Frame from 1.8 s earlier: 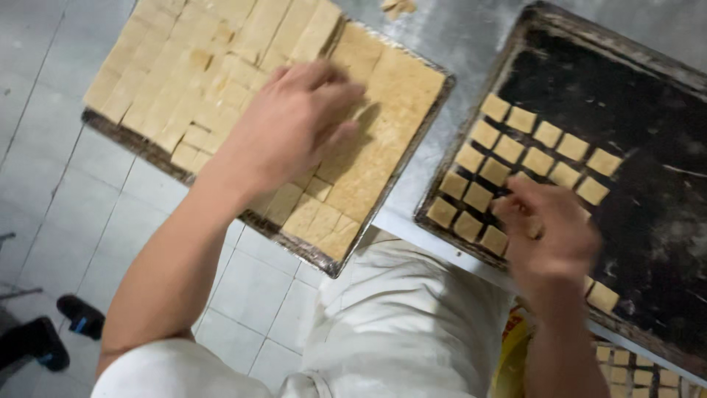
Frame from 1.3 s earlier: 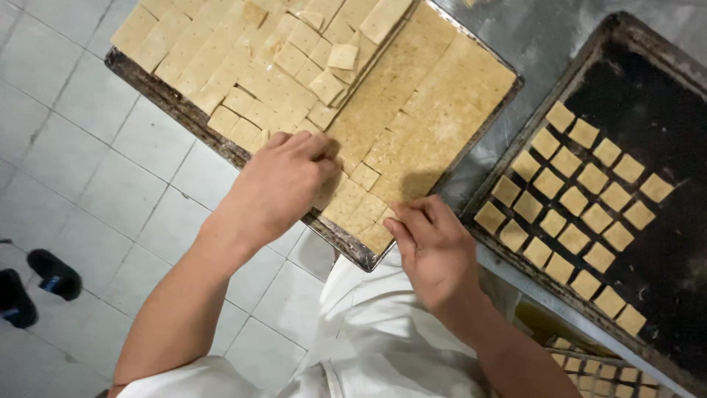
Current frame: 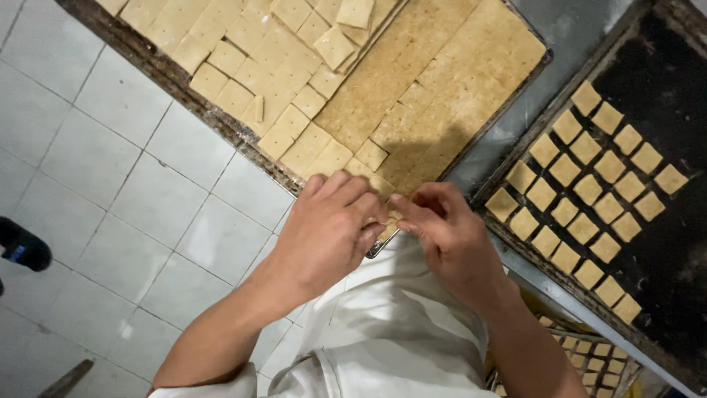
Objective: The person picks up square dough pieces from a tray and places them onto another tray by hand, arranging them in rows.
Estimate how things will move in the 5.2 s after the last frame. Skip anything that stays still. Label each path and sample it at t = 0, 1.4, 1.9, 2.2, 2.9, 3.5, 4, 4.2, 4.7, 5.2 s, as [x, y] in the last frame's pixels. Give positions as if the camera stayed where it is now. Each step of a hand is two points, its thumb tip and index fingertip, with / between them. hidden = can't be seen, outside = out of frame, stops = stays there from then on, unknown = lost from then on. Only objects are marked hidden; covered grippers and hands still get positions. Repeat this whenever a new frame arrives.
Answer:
square dough piece: hidden hidden hidden hidden hidden hidden [510, 155] [544, 135] [622, 91] hidden
square dough piece: hidden hidden hidden hidden hidden hidden [565, 175] outside [697, 105] [669, 112]
square dough piece: hidden hidden hidden hidden hidden hidden hidden hidden outside [700, 130]
square dough piece: hidden hidden hidden hidden hidden hidden [654, 146] outside outside outside
left hand: [382, 232]/[378, 221] [384, 222]/[380, 205] [362, 180]/[379, 146] [342, 195]/[367, 173] [346, 196]/[370, 172] [323, 198]/[345, 183] [554, 174]/[551, 155] outside [658, 106]/[678, 90] [658, 116]/[689, 93]
right hand: [414, 225]/[397, 201] [424, 217]/[425, 205] [422, 202]/[423, 196] [403, 220]/[409, 199] [395, 222]/[397, 205] [395, 231]/[391, 219] [686, 164]/[682, 155] outside outside [703, 149]/outside

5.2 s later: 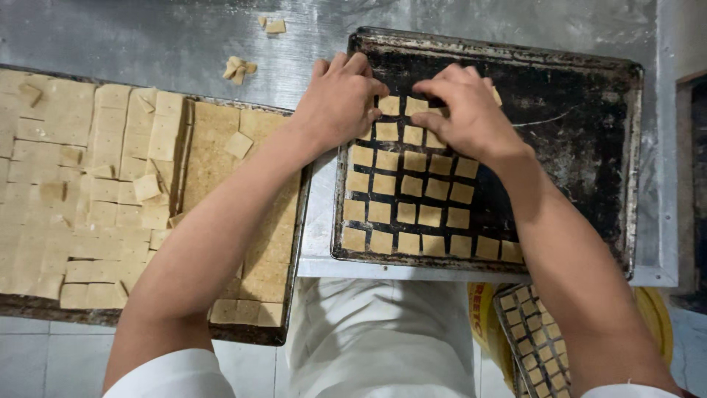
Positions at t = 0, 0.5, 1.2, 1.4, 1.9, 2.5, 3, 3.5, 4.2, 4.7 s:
square dough piece: [495, 96] [479, 98] [463, 99] [469, 98] [353, 75] [339, 57] [359, 72] [359, 72] [361, 68] [362, 65]
square dough piece: [239, 145] [239, 145] [239, 145] [239, 145] [239, 145] [239, 145] [239, 141] [395, 55] [377, 81] [395, 68]
square dough piece: [177, 221] [177, 221] [177, 221] hidden hidden hidden [177, 178] [254, 160] [403, 76] [413, 72]
square dough piece: [416, 106] [409, 108] [395, 109] [408, 104] stops
square dough piece: [436, 114] [455, 111] [462, 110] stops
left hand: [375, 113]/[383, 89] [405, 117]/[415, 97] [395, 118]/[404, 76] [308, 116]/[307, 80] [209, 173]/[200, 133] [135, 215]/[134, 206] [127, 209]/[116, 187] [224, 179]/[227, 169] [377, 89]/[376, 58] [358, 74]/[360, 58]
right hand: [411, 121]/[417, 89] [440, 114]/[442, 96] [472, 100]/[473, 83] [476, 97]/[483, 89] [342, 66]/[341, 58] [319, 71]/[315, 47] [203, 166]/[211, 146] [375, 66]/[379, 63] [402, 78]/[403, 68] [408, 72]/[411, 62]

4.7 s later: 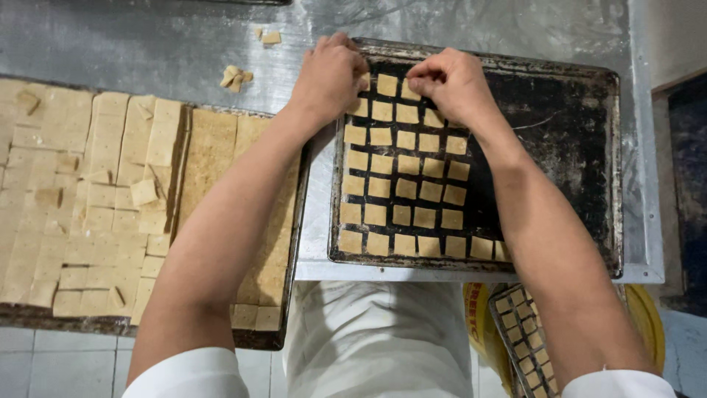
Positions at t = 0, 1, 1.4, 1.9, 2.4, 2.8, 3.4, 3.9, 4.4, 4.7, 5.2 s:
square dough piece: hidden hidden hidden hidden [222, 154] [351, 128] [479, 101] [476, 94] [468, 93] [463, 92] [455, 90]
square dough piece: hidden hidden hidden [229, 125] [262, 175] [501, 112] [543, 118] [577, 123] stops
square dough piece: hidden hidden hidden [268, 123] [400, 124] [507, 125] hidden hidden [540, 128] [545, 124] [554, 116]
left hand: [363, 86]/[365, 72] [199, 127]/[212, 125] [215, 130]/[220, 118] [208, 132]/[217, 122] [210, 163]/[215, 147] [348, 128]/[354, 120] [515, 98]/[529, 71] [510, 103]/[518, 79] [556, 126]/[570, 102] stops
right hand: [409, 84]/[412, 75] [259, 135]/[262, 129] [253, 133]/[255, 126] [234, 144]/[234, 127] [268, 176]/[263, 175] [496, 97]/[494, 92] [547, 109]/[552, 81] [573, 107]/[589, 69] [568, 133]/[582, 98] [576, 138]/[583, 107] [578, 132]/[587, 106]

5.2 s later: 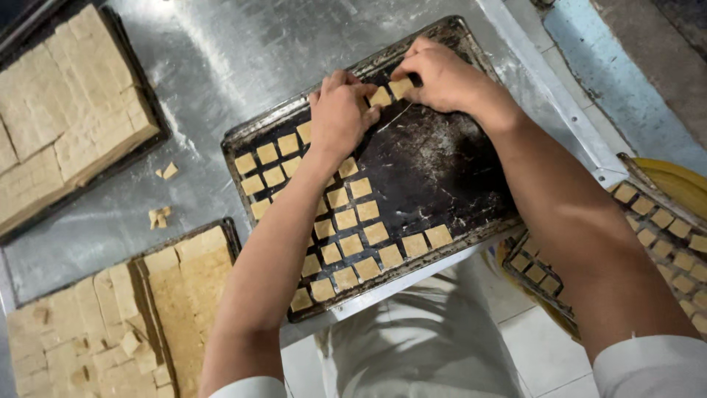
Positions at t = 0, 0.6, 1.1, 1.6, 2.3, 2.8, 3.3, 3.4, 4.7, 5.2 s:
square dough piece: [244, 164] [244, 164] [252, 169] [253, 175] [238, 175] [226, 176] stops
square dough piece: [266, 154] [266, 154] [272, 159] [270, 166] hidden hidden [246, 167] stops
square dough piece: [288, 144] [288, 144] hidden hidden [284, 155] hidden hidden hidden [264, 159] [264, 159]
square dough piece: [305, 133] [305, 133] hidden hidden [292, 150] [303, 139] [316, 128] [314, 129] [286, 149] [286, 149]
square dough piece: [342, 108] [342, 108] hidden hidden hidden [320, 126] [345, 114] [339, 119] [309, 137] [309, 137]
square dough piece: [379, 98] [355, 109] [355, 109] [355, 109] hidden hidden hidden [359, 108] [329, 126] [329, 126]
square dough piece: [401, 87] [372, 88] [354, 114] stops
square dough piece: [396, 91] [392, 81] [376, 102] stops
left hand: [378, 114]/[375, 91] [181, 200]/[161, 177] [213, 196]/[216, 182] [220, 195]/[223, 185] [259, 181]/[256, 167] [287, 152]/[277, 132] [309, 136]/[303, 112] [317, 138]/[308, 110] [116, 305]/[122, 280] outside
right hand: [404, 101]/[395, 77] [352, 116]/[344, 94] [240, 186]/[235, 174] [238, 185]/[232, 175] [281, 161]/[275, 151] [305, 137]/[303, 127] [337, 122]/[332, 104] [341, 115]/[337, 97] [172, 267]/[173, 257] outside

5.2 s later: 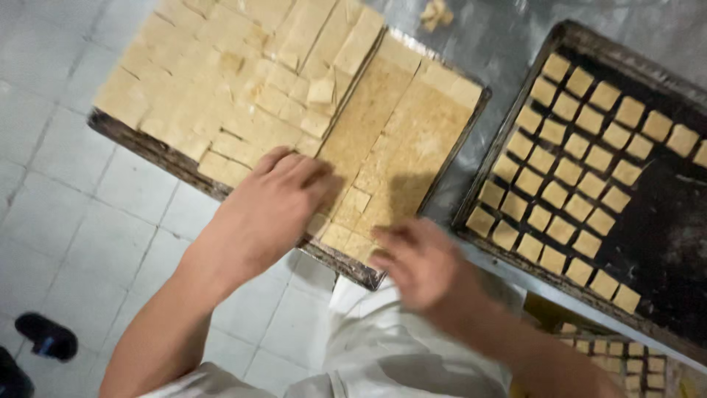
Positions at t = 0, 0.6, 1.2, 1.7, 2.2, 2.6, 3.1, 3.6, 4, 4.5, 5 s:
square dough piece: hidden hidden [312, 222] [287, 201] [295, 165] [536, 219] outside [679, 298] hidden hidden hidden
square dough piece: hidden hidden hidden hidden hidden [677, 265] outside outside outside stops
left hand: [311, 207]/[338, 179] [292, 220]/[303, 211] [292, 220]/[303, 209] [273, 191]/[280, 184] [292, 163]/[288, 151] [520, 219]/[531, 206] [686, 308]/outside [667, 299]/[683, 293] outside [705, 314]/outside outside
right hand: [380, 262]/[378, 239] [356, 264]/[365, 237] [360, 258]/[357, 238] [352, 277]/[359, 250] [349, 272]/[349, 245] [595, 252]/[590, 248] [695, 332]/outside [680, 312]/[686, 300] outside outside [704, 373]/outside

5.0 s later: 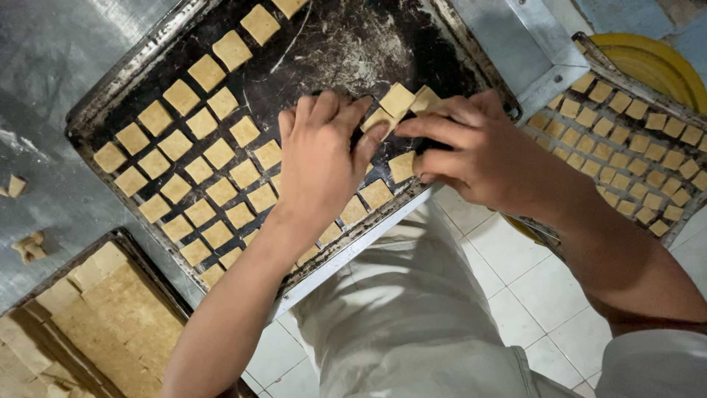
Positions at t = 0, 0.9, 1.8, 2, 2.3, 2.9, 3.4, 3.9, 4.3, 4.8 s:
square dough piece: [398, 99] [389, 101] [420, 101] [420, 101] [417, 100] [418, 109] [424, 122] [391, 136] [366, 147] hidden
square dough piece: [425, 102] hidden [449, 138] [459, 131] [452, 137] [452, 137] [452, 137] [452, 137] [452, 137] hidden
left hand: [376, 129]/[370, 102] [388, 136]/[375, 120] [433, 169]/[420, 140] [421, 155]/[413, 129] [396, 121]/[390, 108] [412, 126]/[393, 117] [414, 124]/[403, 116] [452, 151]/[435, 123] [363, 151]/[349, 137] [332, 159]/[324, 147]
right hand: [435, 176]/[420, 171] [409, 109]/[409, 99] [456, 135]/[466, 131] [458, 130]/[484, 121] [433, 104]/[431, 101] [439, 107]/[441, 98] [484, 103]/[485, 101] [487, 111]/[489, 92] [410, 129]/[404, 115] [391, 119]/[361, 105]

